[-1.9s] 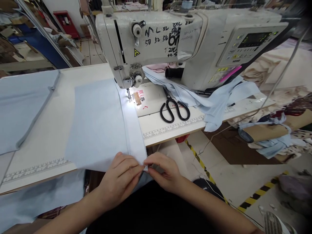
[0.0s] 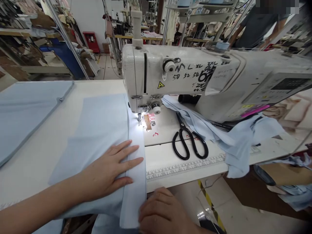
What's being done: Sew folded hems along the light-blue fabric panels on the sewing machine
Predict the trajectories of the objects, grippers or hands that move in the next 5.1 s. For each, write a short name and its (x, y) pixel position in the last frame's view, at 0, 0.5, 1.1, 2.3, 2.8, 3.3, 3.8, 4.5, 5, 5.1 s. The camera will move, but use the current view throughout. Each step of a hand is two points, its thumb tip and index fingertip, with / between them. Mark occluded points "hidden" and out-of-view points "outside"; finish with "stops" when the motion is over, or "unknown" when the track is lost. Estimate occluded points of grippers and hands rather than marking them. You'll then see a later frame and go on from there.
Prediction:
light-blue fabric panel: (100, 144) (101, 138) (101, 126) (102, 118) (105, 117) (105, 115) (104, 116) (103, 113) (104, 107) (102, 108)
left hand: (130, 177)/(143, 160) (132, 158)/(142, 148) (133, 142)/(138, 130) (129, 139)/(134, 141) (130, 138)/(133, 142) (130, 139)/(141, 140) (130, 141)/(141, 140) (131, 136)/(141, 133) (131, 128)/(139, 124) (130, 126)/(138, 124)
right hand: (141, 229)/(140, 230) (142, 183)/(140, 190) (142, 153)/(142, 159) (144, 139)/(139, 137) (145, 138)/(141, 142) (147, 137)/(141, 139) (147, 141)/(143, 144) (144, 136)/(143, 137) (144, 134)/(142, 127) (146, 134)/(144, 127)

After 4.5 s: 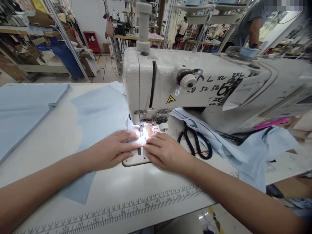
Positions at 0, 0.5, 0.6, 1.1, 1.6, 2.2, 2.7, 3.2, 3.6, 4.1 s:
light-blue fabric panel: (98, 125) (100, 117) (99, 119) (95, 121) (90, 117) (24, 211) (43, 200) (31, 192) (45, 179) (42, 181)
left hand: (132, 152)/(142, 148) (131, 141)/(140, 136) (131, 140)/(139, 136) (127, 139)/(133, 137) (122, 139)/(127, 140) outside outside outside outside outside
right hand: (146, 152)/(145, 152) (146, 148)/(144, 138) (148, 148)/(145, 139) (150, 148)/(145, 141) (149, 147)/(145, 141) (138, 165)/(130, 159) (109, 195)/(96, 177) (98, 182)/(101, 188) (101, 182)/(99, 188) (108, 182)/(98, 190)

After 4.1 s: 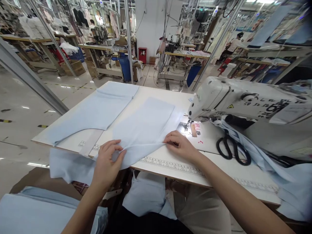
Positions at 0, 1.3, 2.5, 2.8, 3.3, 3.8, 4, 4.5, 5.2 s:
light-blue fabric panel: (144, 129) (159, 138) (164, 132) (166, 132) (164, 125) (166, 124) (165, 125) (166, 122) (168, 119)
left hand: (124, 149)/(123, 152) (183, 126)/(184, 123) (185, 120)/(179, 127) (185, 121)/(180, 125) (187, 139)/(189, 132) (186, 138)/(189, 132) (187, 141)/(189, 136) (186, 139)/(190, 135) (185, 136)/(190, 137)
right hand: (169, 144)/(164, 145) (193, 155)/(186, 146) (197, 151)/(191, 144) (197, 150)/(192, 144) (197, 151)/(191, 144) (196, 151)/(191, 145) (197, 153)/(191, 148) (197, 153)/(190, 149) (196, 149)/(190, 141)

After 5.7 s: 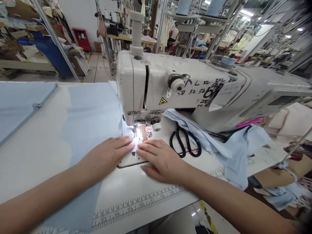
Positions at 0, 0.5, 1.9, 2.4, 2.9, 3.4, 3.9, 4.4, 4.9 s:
light-blue fabric panel: (94, 136) (91, 131) (80, 92) (43, 137) outside (34, 159) (68, 141) (75, 138) (78, 136)
left hand: (125, 151)/(135, 147) (128, 141)/(134, 138) unknown
right hand: (143, 166)/(136, 152) (140, 159)/(137, 142) (139, 153)/(144, 148) unknown

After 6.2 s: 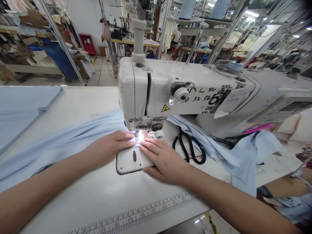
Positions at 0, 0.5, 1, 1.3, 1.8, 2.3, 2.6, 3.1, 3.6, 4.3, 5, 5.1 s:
light-blue fabric panel: (73, 140) (63, 144) (47, 150) outside hidden hidden hidden hidden hidden hidden hidden hidden
black scissors: (185, 140) (186, 141) (182, 170) (172, 171) outside outside outside outside outside (185, 158) (193, 150) (193, 150)
left hand: (127, 144)/(137, 145) (124, 139)/(131, 137) (133, 132)/(132, 133) (119, 148)/(114, 146) unknown
right hand: (142, 170)/(138, 148) (167, 159)/(168, 144) (185, 221)/(174, 198) (199, 197)/(187, 180) outside outside unknown

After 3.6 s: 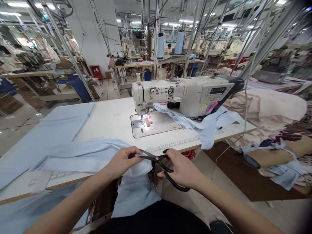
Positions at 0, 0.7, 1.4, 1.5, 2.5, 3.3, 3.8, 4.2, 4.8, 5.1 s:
light-blue fabric panel: (88, 157) (94, 153) (116, 228) (114, 230) (136, 206) (131, 208) (131, 212) stops
black scissors: (163, 164) (171, 128) (174, 122) stops
left hand: (144, 157)/(143, 159) (139, 152)/(138, 140) unknown
right hand: (159, 172)/(166, 161) (172, 133)/(174, 127) (161, 182)/(168, 191) (158, 181)/(164, 189) (153, 169)/(154, 168) (156, 201)/(157, 206) (159, 208)/(159, 216) (160, 212)/(159, 222) stops

